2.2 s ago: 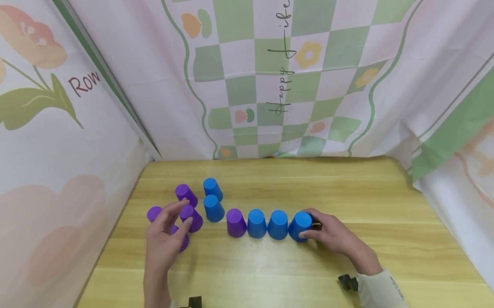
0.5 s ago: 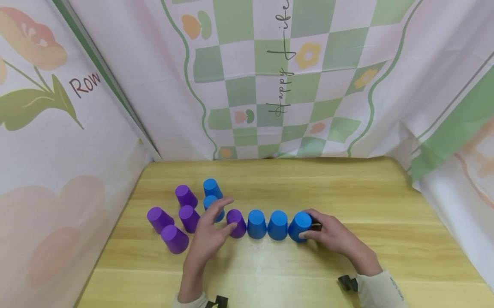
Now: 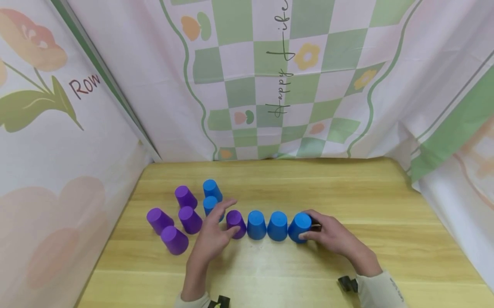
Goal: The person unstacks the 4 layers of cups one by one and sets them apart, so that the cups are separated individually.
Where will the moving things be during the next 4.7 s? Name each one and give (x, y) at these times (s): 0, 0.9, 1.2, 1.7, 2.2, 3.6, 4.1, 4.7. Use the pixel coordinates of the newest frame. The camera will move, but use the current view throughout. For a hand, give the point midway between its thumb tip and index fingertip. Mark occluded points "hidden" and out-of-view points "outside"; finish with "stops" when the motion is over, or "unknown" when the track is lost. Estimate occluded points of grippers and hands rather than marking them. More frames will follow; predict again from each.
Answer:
purple plastic cup: (236, 223) (236, 224) (236, 224) (234, 224) (231, 224) (217, 227) (212, 230) (204, 235)
left hand: (248, 214) (248, 217) (249, 218) (246, 218) (242, 216) (228, 218) (224, 219) (216, 224)

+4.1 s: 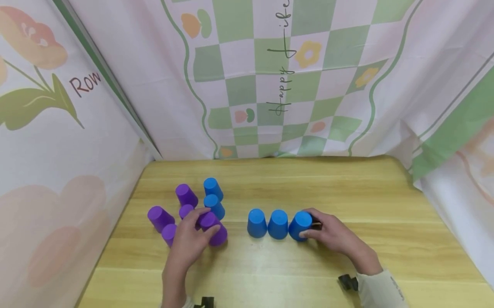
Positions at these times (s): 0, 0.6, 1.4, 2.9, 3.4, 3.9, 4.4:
purple plastic cup: (213, 228) (205, 233) (197, 234) stops
left hand: (224, 218) (217, 222) (209, 228) (211, 226) (210, 225) (211, 221) (220, 214)

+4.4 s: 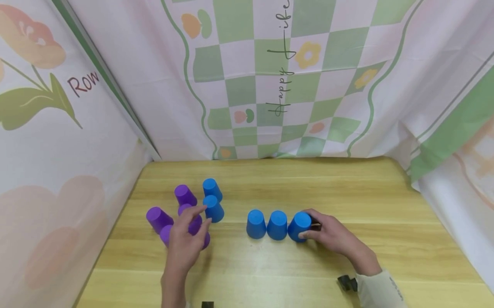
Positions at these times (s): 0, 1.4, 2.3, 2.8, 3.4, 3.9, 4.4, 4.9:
left hand: (220, 215) (255, 211) (265, 209) (270, 210) (271, 213) stops

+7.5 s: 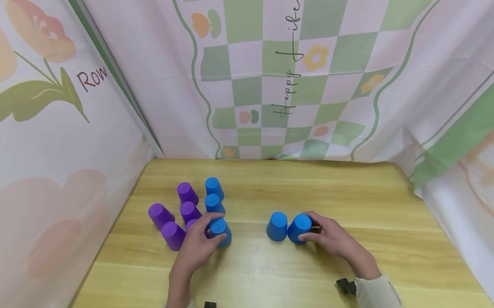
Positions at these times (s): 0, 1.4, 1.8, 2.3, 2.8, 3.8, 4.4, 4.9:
left hand: (235, 225) (236, 222) (236, 221) (237, 218) (243, 213) (286, 216) (292, 219) (291, 219)

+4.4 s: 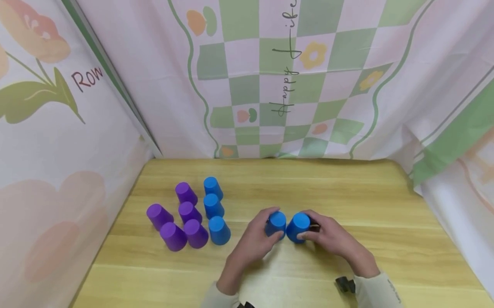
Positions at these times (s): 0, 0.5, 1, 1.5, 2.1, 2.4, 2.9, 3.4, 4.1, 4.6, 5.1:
blue plastic cup: (276, 225) (276, 225) (276, 225) (273, 226) (265, 226) (265, 227) (262, 230) (253, 236) (241, 247) (226, 253) (215, 255)
left hand: (291, 219) (290, 218) (291, 218) (288, 219) (280, 219) (280, 220) (278, 224) (271, 232) (255, 246) (239, 252) (227, 254)

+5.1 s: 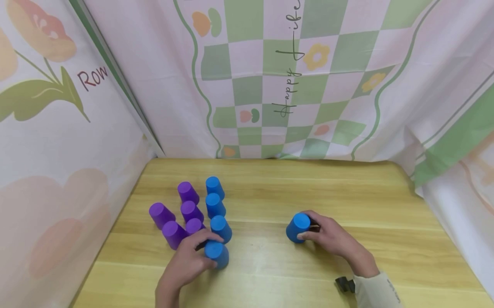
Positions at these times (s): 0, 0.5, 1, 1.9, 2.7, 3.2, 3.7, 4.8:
blue plastic cup: (217, 254) (206, 254) (203, 254) stops
left hand: (228, 253) (218, 252) (215, 253) (213, 254) (216, 249) (226, 243) (289, 223) (314, 218)
right hand: (307, 225) (307, 225) (307, 225) (307, 225) (307, 225) (306, 225) (306, 225) (324, 221)

